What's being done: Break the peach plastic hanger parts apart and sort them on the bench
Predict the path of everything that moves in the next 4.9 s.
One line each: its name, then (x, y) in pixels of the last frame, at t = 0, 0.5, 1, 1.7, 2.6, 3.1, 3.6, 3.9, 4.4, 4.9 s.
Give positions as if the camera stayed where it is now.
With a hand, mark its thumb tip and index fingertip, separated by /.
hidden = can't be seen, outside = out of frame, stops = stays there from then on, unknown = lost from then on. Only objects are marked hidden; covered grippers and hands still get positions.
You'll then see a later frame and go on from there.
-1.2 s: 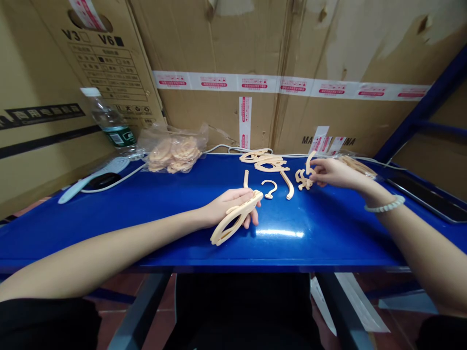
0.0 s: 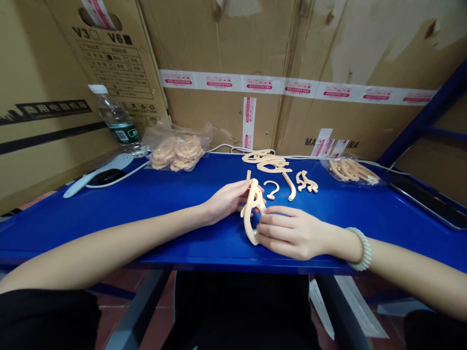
peach plastic hanger frame: (252, 211) (253, 202) (248, 201) (244, 199) (246, 198) (248, 197) (252, 199) (252, 198) (253, 197) (254, 194)
curved peach hanger arm: hidden hidden (285, 185) (304, 188) (290, 182) stops
left hand: (258, 181)/(262, 192) (263, 196)/(259, 211) (261, 194)/(254, 211) (253, 186)/(245, 199) (254, 182)/(249, 199) (254, 191)/(254, 196) (262, 194)/(263, 190) (261, 194)/(261, 190) (259, 197)/(257, 196) (254, 196)/(256, 192)
right hand: (265, 243)/(258, 243) (267, 223)/(263, 224) (270, 211)/(269, 214) (272, 213)/(275, 222) (287, 198)/(282, 197) (287, 199)/(289, 199) (273, 220)/(260, 204) (272, 224)/(269, 217) (281, 209)/(262, 194) (280, 190)/(277, 193)

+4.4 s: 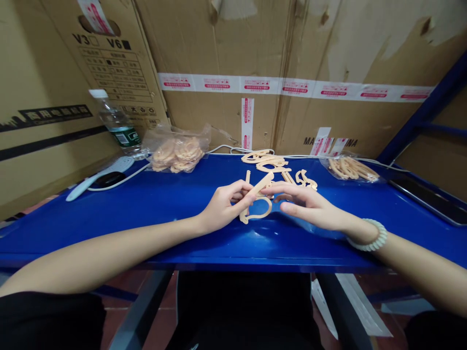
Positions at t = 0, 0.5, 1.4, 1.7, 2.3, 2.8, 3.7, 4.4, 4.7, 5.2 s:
peach plastic hanger frame: (252, 196) (253, 193) (260, 206) (259, 204) (238, 208) (239, 209) (251, 205) (259, 216) (260, 222) (261, 224)
small peach plastic clip hook: hidden hidden hidden (268, 209) (313, 165) (307, 180) hidden hidden hidden hidden
left hand: (258, 196)/(256, 195) (253, 195)/(255, 192) (260, 208)/(251, 209) (261, 204)/(252, 210) (258, 193)/(253, 193) (258, 191)/(249, 187) (252, 193)/(247, 179) (263, 218)/(261, 217) (259, 216)/(256, 221) (258, 212)/(258, 223)
right hand: (279, 207)/(261, 193) (279, 189)/(276, 192) (266, 211)/(274, 224) (268, 212)/(279, 223) (308, 158)/(308, 164) (311, 181)/(304, 186) (265, 222)/(263, 216) (264, 223)/(270, 219) (262, 229)/(269, 224) (263, 230)/(266, 228)

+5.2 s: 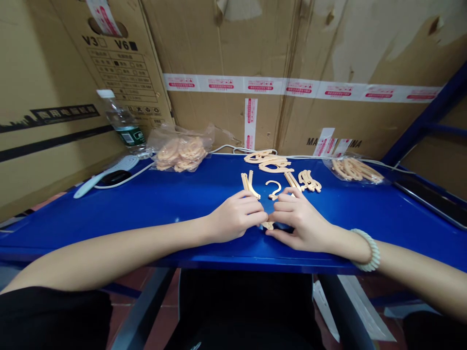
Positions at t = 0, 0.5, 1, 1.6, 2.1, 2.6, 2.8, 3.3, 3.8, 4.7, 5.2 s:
peach plastic hanger frame: (264, 224) (249, 191) (251, 188) (250, 180) stops
peach plastic hanger hook: hidden (273, 194) (273, 194) (276, 187) stops
left hand: (260, 212)/(261, 222) (251, 192)/(256, 192) (247, 194)/(252, 193) (254, 205)/(261, 202) (254, 205)/(261, 201) (253, 206)/(262, 200) (253, 206)/(261, 200) (254, 206)/(259, 204) (253, 206)/(259, 202) (253, 206)/(255, 208) (255, 219)/(241, 223)
right hand: (266, 230)/(269, 228) (275, 196)/(272, 194) (273, 197)/(269, 193) (310, 195)/(299, 186) (313, 190)/(308, 183) (291, 198)/(291, 198) (290, 195)/(287, 194) (279, 207)/(270, 200) (317, 187)/(306, 177) (299, 169)/(293, 161) (282, 173)/(281, 165)

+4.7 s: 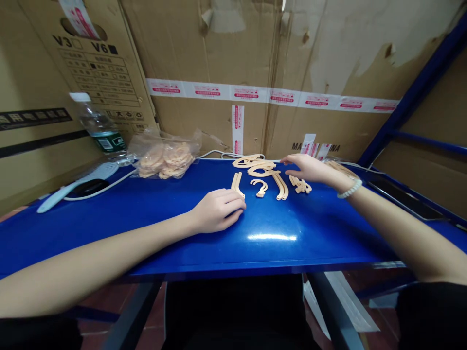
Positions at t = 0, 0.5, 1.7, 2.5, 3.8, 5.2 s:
peach plastic hanger frame: (263, 168) (263, 169) (269, 180) (257, 197) (235, 227) (225, 218)
thin peach plastic strip: hidden hidden hidden hidden (284, 197) (310, 165)
left hand: (241, 209)/(244, 212) (243, 223)/(229, 227) (243, 203)/(246, 186) (247, 198)/(242, 196) (256, 215)/(254, 211) (251, 196)/(248, 212)
right hand: (285, 171)/(279, 164) (269, 175)/(268, 168) (283, 179)/(286, 178) (268, 205)/(268, 201) (263, 208)/(262, 207) (291, 175)/(282, 171)

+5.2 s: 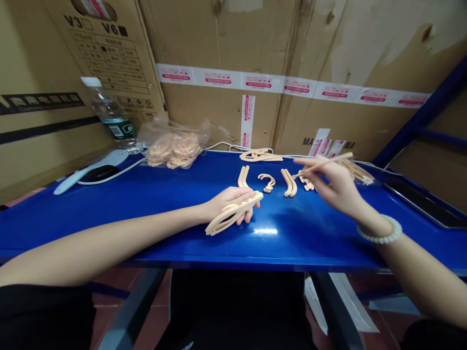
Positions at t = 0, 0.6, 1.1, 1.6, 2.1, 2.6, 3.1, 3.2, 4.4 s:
peach plastic hanger frame: (233, 213) (240, 208) (251, 206) (254, 203) (251, 201) stops
curved peach hanger arm: hidden hidden hidden hidden (288, 187) (310, 179) (287, 173) (288, 177) (295, 181)
left hand: (260, 192)/(256, 208) (254, 185)/(253, 190) (257, 185)/(254, 184) (264, 201)/(260, 207) (261, 196)/(251, 212) (259, 190)/(247, 204) (260, 192)/(249, 206) (260, 192)/(249, 207) (261, 202)/(257, 197)
right hand: (304, 173)/(294, 167) (316, 175)/(311, 169) (271, 224)/(255, 222) (267, 224)/(261, 225) (267, 214)/(273, 220) (281, 201)/(278, 208) (285, 189)/(277, 192) (284, 190)/(276, 193) (271, 223)/(255, 216)

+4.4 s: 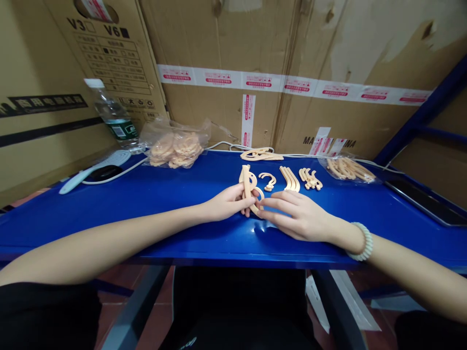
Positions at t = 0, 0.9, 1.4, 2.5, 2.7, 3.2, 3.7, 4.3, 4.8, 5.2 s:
peach plastic hanger frame: (250, 196) (254, 194) (254, 192) (255, 194) (258, 199) (260, 204) (261, 204) (237, 203) (246, 208) (249, 207)
small peach plastic clip hook: hidden hidden hidden hidden hidden hidden hidden (278, 195) (316, 163) (312, 177)
left hand: (262, 200)/(258, 196) (258, 196)/(260, 188) (255, 195)/(259, 188) (252, 195)/(256, 189) (255, 200)/(258, 193) (259, 204)/(249, 203) (262, 205)/(250, 204) (255, 186)/(255, 195) (260, 192)/(253, 191) (256, 190)/(252, 188)
right hand: (272, 221)/(256, 214) (273, 221)/(262, 217) (280, 210)/(267, 196) (278, 195)/(274, 193) (272, 203)/(276, 210) (266, 205)/(268, 215) (267, 207)/(269, 213) (276, 194)/(274, 205) (312, 162)/(312, 163) (315, 177)/(305, 180)

